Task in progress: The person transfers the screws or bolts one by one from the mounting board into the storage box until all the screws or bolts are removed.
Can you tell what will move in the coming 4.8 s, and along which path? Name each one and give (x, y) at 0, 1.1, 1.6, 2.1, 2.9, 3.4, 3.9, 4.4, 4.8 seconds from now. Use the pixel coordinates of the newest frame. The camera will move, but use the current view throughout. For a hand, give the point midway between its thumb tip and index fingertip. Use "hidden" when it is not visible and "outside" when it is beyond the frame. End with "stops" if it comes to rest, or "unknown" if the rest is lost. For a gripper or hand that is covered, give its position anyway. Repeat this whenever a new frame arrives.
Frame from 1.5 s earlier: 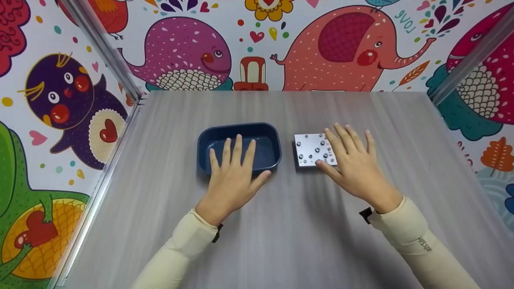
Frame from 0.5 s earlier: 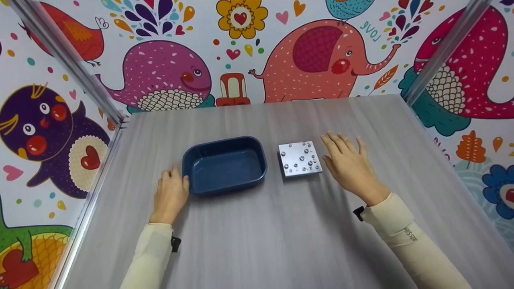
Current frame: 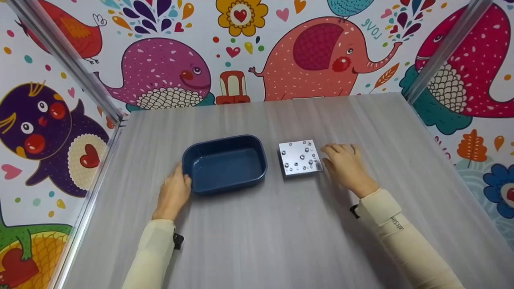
small silver screw: (317, 165) (316, 162) (296, 157) (261, 162) (227, 181) stops
right hand: (322, 159) (321, 165) (299, 158) (266, 163) (287, 156) (297, 163) (298, 167) (300, 164) (292, 160)

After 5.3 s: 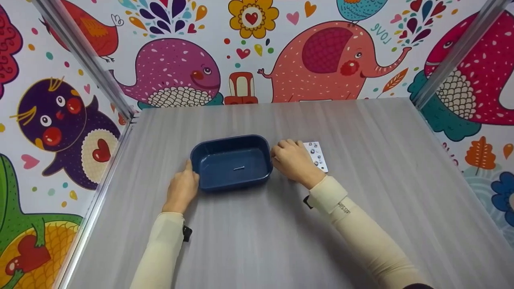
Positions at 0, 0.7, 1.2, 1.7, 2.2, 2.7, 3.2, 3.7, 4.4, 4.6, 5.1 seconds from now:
small silver screw: hidden hidden hidden (297, 169) (297, 169) (297, 164) (279, 164) (245, 173) stops
right hand: (274, 161) (276, 160) (287, 161) (298, 173) (300, 173) (298, 164) (278, 161) (267, 161) (293, 154) (301, 155) (309, 168)

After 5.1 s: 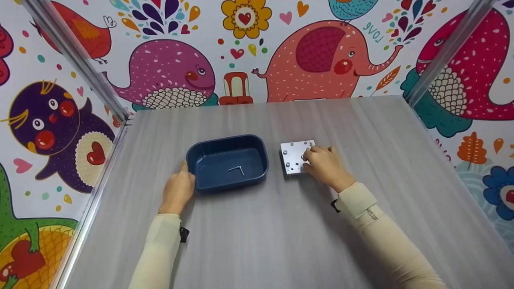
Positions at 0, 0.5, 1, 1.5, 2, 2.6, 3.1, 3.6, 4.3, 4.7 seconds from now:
small silver screw: hidden (306, 163) (304, 160) (286, 158) (264, 160) (239, 179) stops
right hand: (305, 166) (306, 171) (305, 166) (286, 159) (266, 162) (280, 157) (296, 151) (301, 157) (304, 160) (300, 155)

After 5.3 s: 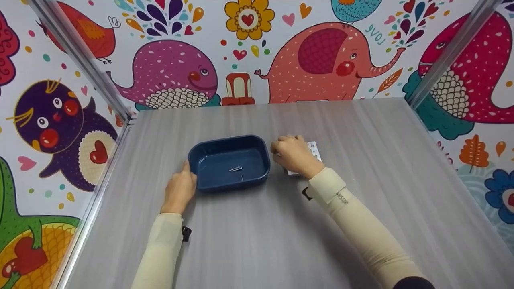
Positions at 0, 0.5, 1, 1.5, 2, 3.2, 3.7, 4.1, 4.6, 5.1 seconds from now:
small silver screw: (274, 152) (241, 155) stops
small silver screw: hidden hidden hidden hidden hidden (313, 154) (312, 150) (293, 148) (265, 153) (244, 174)
right hand: (274, 156) (267, 160) (282, 155) (301, 150) (313, 152) (315, 158) (313, 150) (293, 149) (267, 158) (272, 153)

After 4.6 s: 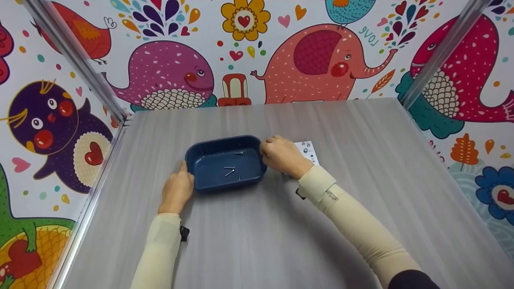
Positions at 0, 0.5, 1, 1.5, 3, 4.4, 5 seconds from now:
small silver screw: (262, 153) (242, 174) stops
small silver screw: (308, 145) (308, 145) (308, 143) (307, 141) (303, 135) (260, 152) (247, 173)
right hand: (264, 157) (269, 153) (293, 141) (306, 141) (303, 134) (261, 158) (281, 139)

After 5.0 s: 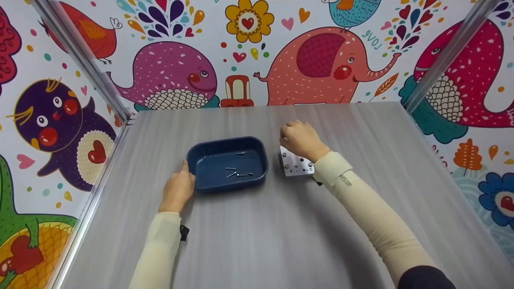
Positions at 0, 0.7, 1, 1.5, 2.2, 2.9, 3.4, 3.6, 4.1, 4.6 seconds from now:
small silver screw: hidden hidden (306, 145) (305, 144) (306, 140) (287, 139) (265, 147) (262, 149) (243, 163) (243, 163)
right hand: (282, 141) (304, 142) (306, 147) (306, 149) (306, 144) (288, 141) (265, 151) (263, 153) (264, 152) (281, 147)

